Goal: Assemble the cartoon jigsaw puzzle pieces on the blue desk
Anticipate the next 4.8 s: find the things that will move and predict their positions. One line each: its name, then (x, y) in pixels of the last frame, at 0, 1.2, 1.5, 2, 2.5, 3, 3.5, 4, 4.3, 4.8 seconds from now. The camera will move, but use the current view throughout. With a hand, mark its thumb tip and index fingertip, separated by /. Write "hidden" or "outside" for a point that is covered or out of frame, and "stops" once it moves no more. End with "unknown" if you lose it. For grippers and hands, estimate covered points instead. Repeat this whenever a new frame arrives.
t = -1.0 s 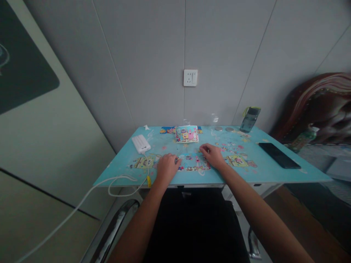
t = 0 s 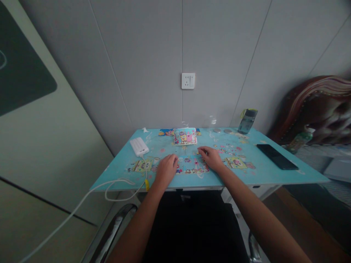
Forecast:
small yellow and blue jigsaw piece: (198, 152) (196, 153) (196, 152) (196, 152) (194, 154) (191, 164) (191, 164) (195, 154) stops
right hand: (200, 151)/(198, 150) (199, 153)/(195, 151) (199, 153)/(196, 151) (200, 153)/(195, 151) (197, 155)/(193, 153) (194, 165)/(191, 163) (193, 165)/(190, 164) (198, 156)/(194, 152) stops

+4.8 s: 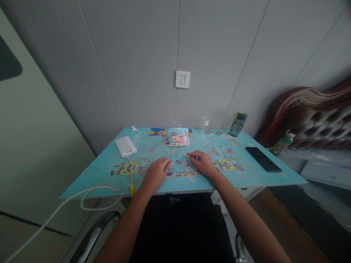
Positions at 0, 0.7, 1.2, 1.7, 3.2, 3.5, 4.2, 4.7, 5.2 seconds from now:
right hand: (191, 158)/(187, 155) (208, 153)/(207, 154) (216, 152)/(215, 152) (215, 152)/(216, 152) (200, 151)/(197, 148) (194, 154)/(195, 154) (193, 154)/(193, 152) stops

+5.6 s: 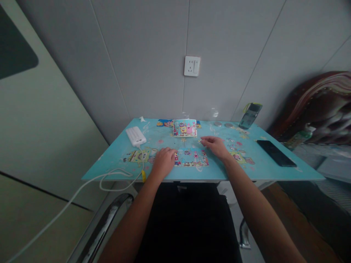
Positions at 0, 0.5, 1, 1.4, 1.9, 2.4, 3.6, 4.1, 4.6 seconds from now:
small light blue jigsaw piece: (200, 140) (200, 141) (198, 144) (189, 153) (186, 154) (198, 144) (189, 157) stops
left hand: (174, 155)/(177, 153) (174, 155)/(178, 154) (176, 155)/(177, 154) (186, 162)/(188, 154) (186, 159)/(187, 154) (184, 158)/(186, 153) (184, 159)/(186, 156) (184, 159)/(186, 156) (187, 161)/(188, 150)
right hand: (202, 141)/(201, 139) (201, 142)/(200, 141) (200, 145)/(199, 143) (191, 154)/(190, 154) (187, 154)/(187, 154) (199, 145)/(197, 143) (190, 159)/(189, 159) (190, 159)/(190, 160) (185, 156)/(185, 156)

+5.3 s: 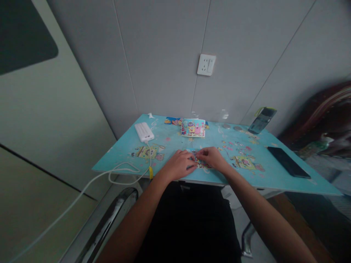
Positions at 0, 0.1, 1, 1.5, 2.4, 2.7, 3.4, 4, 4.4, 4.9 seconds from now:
right hand: (197, 156)/(197, 157) (197, 156)/(197, 157) (212, 148)/(210, 148) (204, 155)/(200, 152) (199, 154)/(192, 153) (198, 153)/(193, 153) (198, 153)/(193, 153) (200, 154)/(193, 153) (203, 159)/(194, 157) (206, 158)/(195, 155)

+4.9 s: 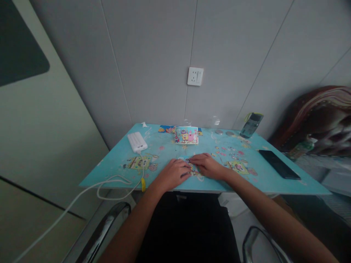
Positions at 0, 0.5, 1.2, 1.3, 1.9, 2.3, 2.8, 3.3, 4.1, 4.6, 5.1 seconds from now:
small pink patterned jigsaw piece: hidden hidden hidden hidden hidden hidden hidden (218, 153) (197, 163) stops
right hand: (200, 166)/(188, 163) (213, 170)/(206, 164) (213, 179)/(207, 174) (213, 178)/(207, 174) (212, 177)/(207, 174) (212, 177)/(206, 174) (226, 158)/(221, 156) (218, 153)/(219, 153) (199, 162)/(196, 165) (199, 164)/(198, 166) (198, 166)/(197, 167)

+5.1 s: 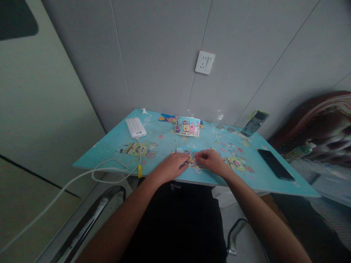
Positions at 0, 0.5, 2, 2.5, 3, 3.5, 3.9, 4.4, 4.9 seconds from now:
small pink patterned jigsaw piece: (195, 158) (195, 158) (208, 153) (210, 153) hidden hidden hidden hidden hidden
right hand: (197, 158)/(195, 160) (197, 159)/(195, 162) (211, 154)/(208, 154) (214, 155)/(211, 154) (213, 155)/(212, 154) (244, 155)/(243, 153) (235, 155)/(233, 153) stops

